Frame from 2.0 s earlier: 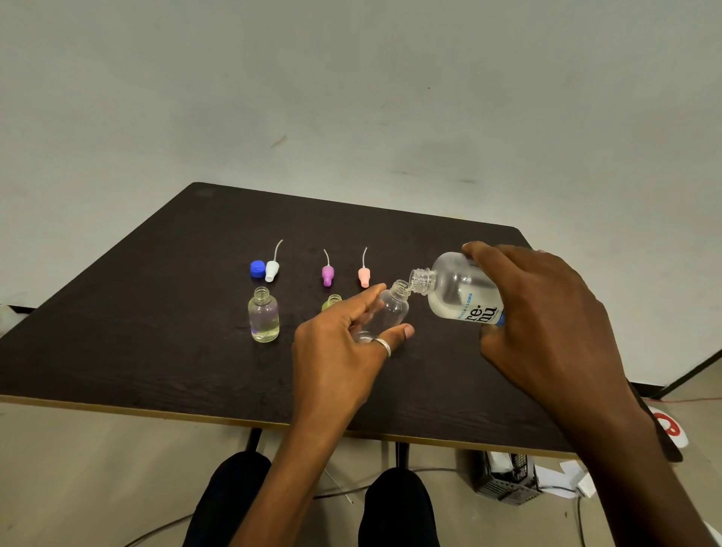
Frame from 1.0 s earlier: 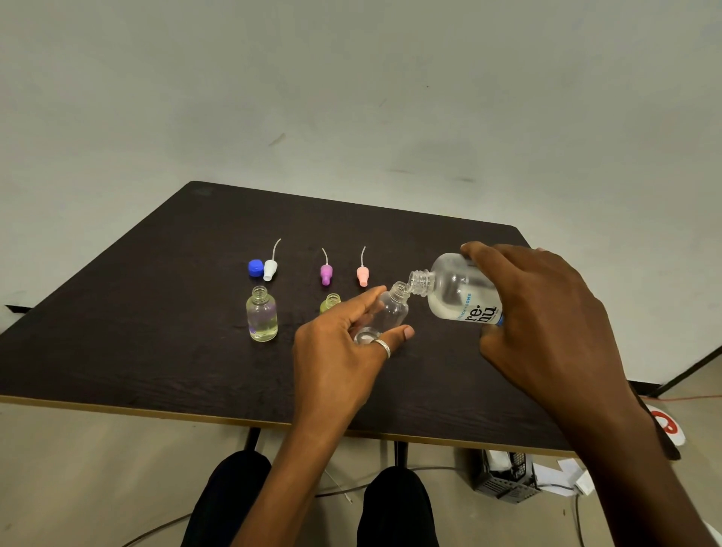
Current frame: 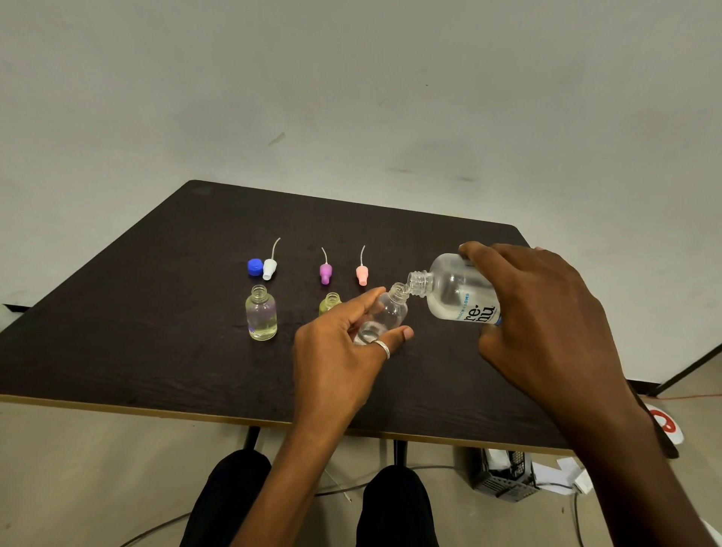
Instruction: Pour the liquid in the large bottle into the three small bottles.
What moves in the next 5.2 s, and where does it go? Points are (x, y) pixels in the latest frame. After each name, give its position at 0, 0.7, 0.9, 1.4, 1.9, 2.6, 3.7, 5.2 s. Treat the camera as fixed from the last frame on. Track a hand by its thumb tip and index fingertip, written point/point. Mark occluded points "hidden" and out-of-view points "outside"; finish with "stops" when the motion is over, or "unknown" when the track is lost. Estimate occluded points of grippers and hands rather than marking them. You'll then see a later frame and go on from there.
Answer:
right hand: (482, 328)/(471, 251) (486, 328)/(470, 252) (484, 330)/(470, 251) (483, 330)/(469, 252) (484, 331)/(468, 252) (484, 332)/(468, 252) (483, 332)/(467, 253) (439, 332)/(464, 260)

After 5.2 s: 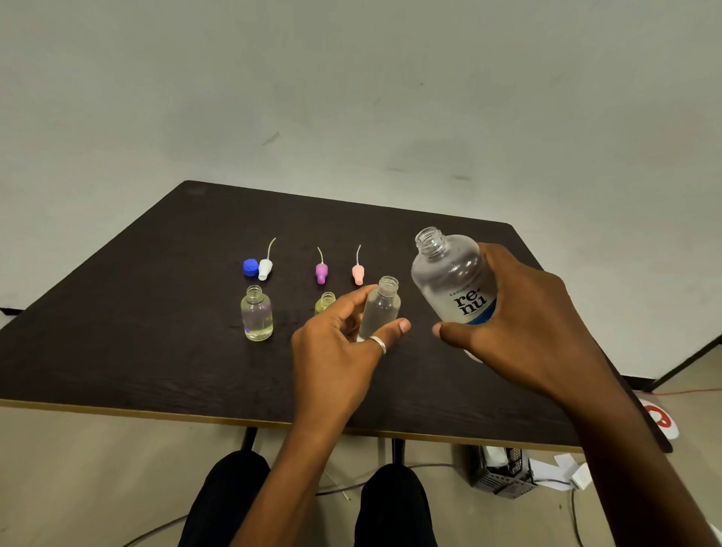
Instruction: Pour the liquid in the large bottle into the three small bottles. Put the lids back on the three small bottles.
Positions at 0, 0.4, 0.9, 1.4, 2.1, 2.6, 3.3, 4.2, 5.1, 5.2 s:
large clear bottle with blue label: (460, 291) (498, 278) (515, 272) (481, 313) (482, 313) (470, 309) stops
small clear bottle: (379, 310) (393, 305) (392, 320) (391, 317) (389, 319) (385, 326) stops
white spray lid with tube: (265, 268) (265, 268) (265, 268) (265, 268) (265, 268) (265, 268) (265, 268) (261, 267) (279, 221) (278, 220)
left hand: (405, 325)/(381, 285) (413, 317)/(393, 291) (410, 331)/(391, 306) (408, 331)/(393, 306) (409, 333)/(377, 301) (399, 352)/(362, 311) (267, 314)/(236, 288) (276, 314)/(249, 289) (280, 317)/(256, 291) (279, 318)/(257, 292)
right hand: (434, 330)/(458, 258) (460, 310)/(491, 239) (474, 290)/(513, 240) (447, 321)/(489, 290) (443, 332)/(492, 302) (467, 344)/(520, 336) (313, 260)/(317, 250) (255, 283)/(261, 261) (278, 232)/(265, 224) (276, 234)/(266, 223)

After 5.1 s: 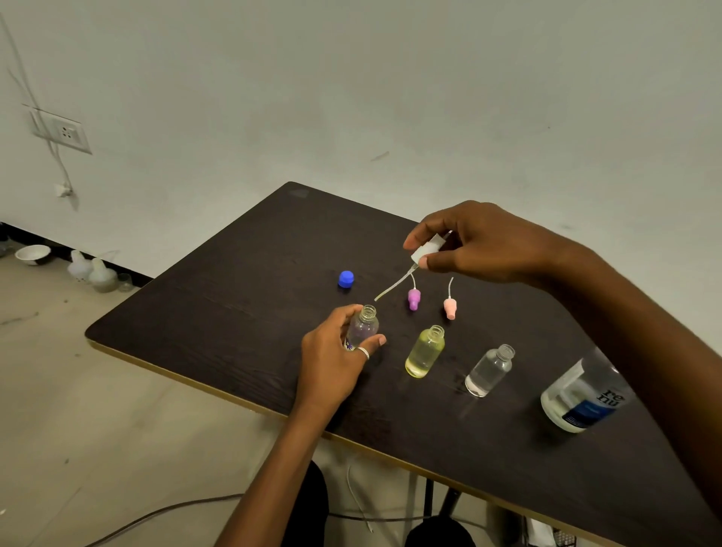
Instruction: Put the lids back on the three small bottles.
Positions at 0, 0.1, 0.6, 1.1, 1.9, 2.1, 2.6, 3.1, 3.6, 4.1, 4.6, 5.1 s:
white spray lid with tube: (426, 250) (423, 249) (382, 290) (371, 304) (369, 307) (369, 307) (369, 307) (369, 302) (368, 301) (369, 304) stops
left hand: (384, 340)/(365, 308) (383, 340)/(365, 309) (383, 340)/(363, 308) (383, 339)/(362, 310) (384, 340)/(365, 309) (384, 341)/(363, 309) (383, 340)/(365, 310) (382, 341)/(365, 313) (373, 343)/(362, 319) (361, 342)/(358, 326) (394, 343)/(363, 308) (427, 364)/(404, 332)
right hand: (419, 261)/(406, 249) (416, 262)/(405, 248) (383, 299)/(368, 289) (373, 313)/(353, 307) (368, 313)/(355, 300) (370, 312)/(357, 306) (367, 318)/(354, 300) (351, 306)/(383, 306) (361, 295)/(386, 306) (370, 295)/(380, 308) (401, 248)/(436, 304) (479, 269)/(494, 306)

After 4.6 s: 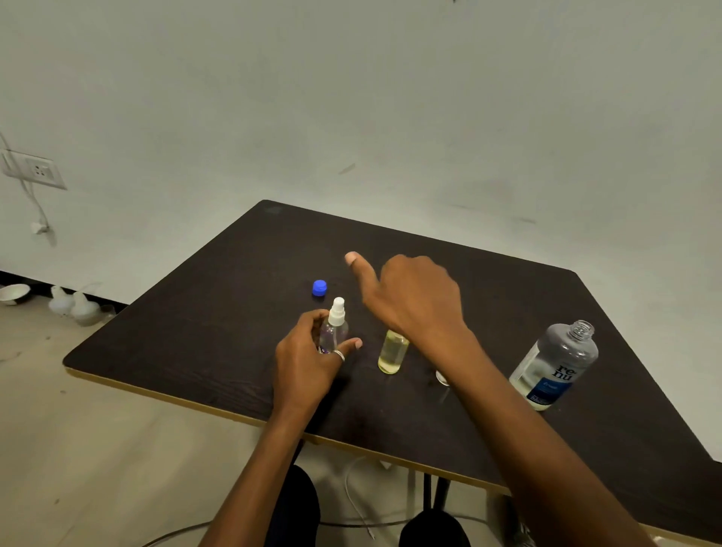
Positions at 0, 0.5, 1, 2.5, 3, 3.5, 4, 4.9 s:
purple spray lid with tube: hidden (387, 300) (387, 300) (429, 269) (404, 320) stops
left hand: (362, 342)/(331, 312) (390, 358)/(367, 329) (416, 354)/(384, 316) (411, 354)/(400, 327) (412, 354)/(403, 332) (412, 354)/(405, 336) (411, 355)/(402, 328) (407, 358)/(399, 329)
right hand: (352, 252)/(392, 301) (427, 265)/(445, 297) (400, 290)/(389, 284) (425, 283)/(411, 274) (404, 326)/(387, 322) (402, 325)/(388, 324) (385, 324)/(409, 326) (393, 329)/(400, 325)

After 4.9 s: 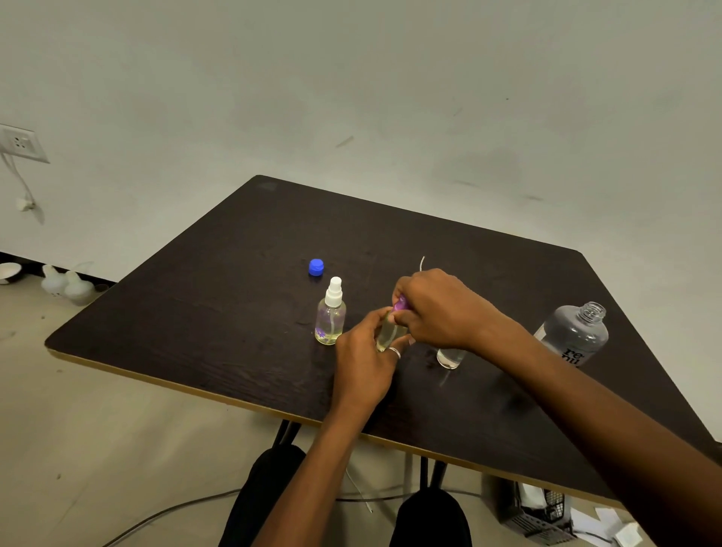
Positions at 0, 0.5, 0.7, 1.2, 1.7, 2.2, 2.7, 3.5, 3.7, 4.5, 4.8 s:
small clear bottle: (452, 355) (452, 355) (452, 355) (452, 355) (452, 355) (452, 355) (452, 355) (462, 338) stops
peach-pink spray lid with tube: (425, 287) (425, 287) (425, 287) (425, 287) (425, 287) (425, 287) (425, 287) (438, 289) (458, 280) (524, 263) (494, 290)
left hand: (407, 341)/(400, 310) (412, 341)/(404, 313) (410, 340)/(403, 312) (412, 342)/(408, 313) (426, 349)/(385, 297) (460, 373)/(440, 330) (480, 356)/(443, 310) (468, 350)/(458, 321) stops
right hand: (393, 310)/(401, 306) (398, 323)/(392, 312) (396, 318)/(392, 311) (397, 314)/(396, 309) (388, 319)/(396, 278) (454, 248)/(454, 248) (452, 275)/(446, 268) (435, 297)/(431, 291) (456, 285)/(447, 269) (513, 272)/(507, 269) (486, 299)/(477, 297)

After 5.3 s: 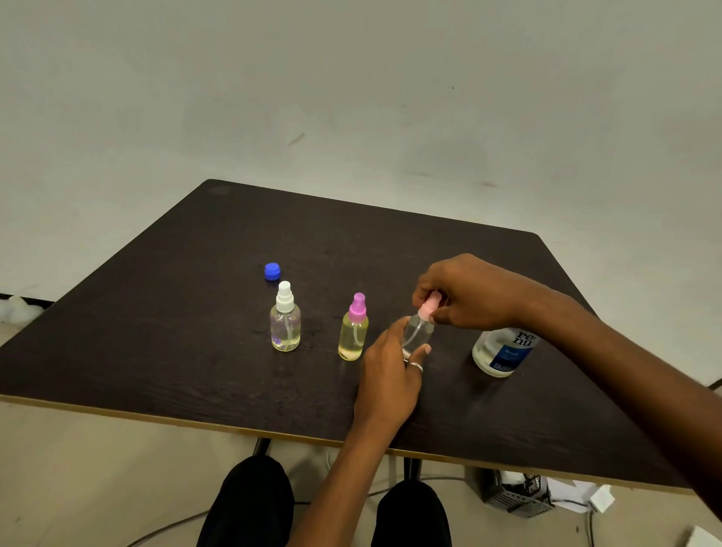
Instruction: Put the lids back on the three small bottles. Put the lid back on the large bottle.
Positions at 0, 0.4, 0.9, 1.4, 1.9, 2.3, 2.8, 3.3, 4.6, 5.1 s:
left hand: (426, 344)/(414, 314) (426, 344)/(417, 317) (426, 344)/(417, 317) (427, 346)/(418, 319) (427, 344)/(413, 315) (426, 344)/(417, 319) (425, 343)/(414, 316) (424, 347)/(411, 322) (447, 365)/(407, 317) (531, 368)/(498, 308)
right hand: (428, 316)/(415, 310) (419, 316)/(416, 311) (416, 314)/(414, 303) (407, 305)/(443, 314) (425, 313)/(412, 312) (403, 301)/(446, 313) (419, 313)/(416, 313) (416, 311)/(418, 310) (487, 263)/(490, 259) (511, 329)/(538, 293)

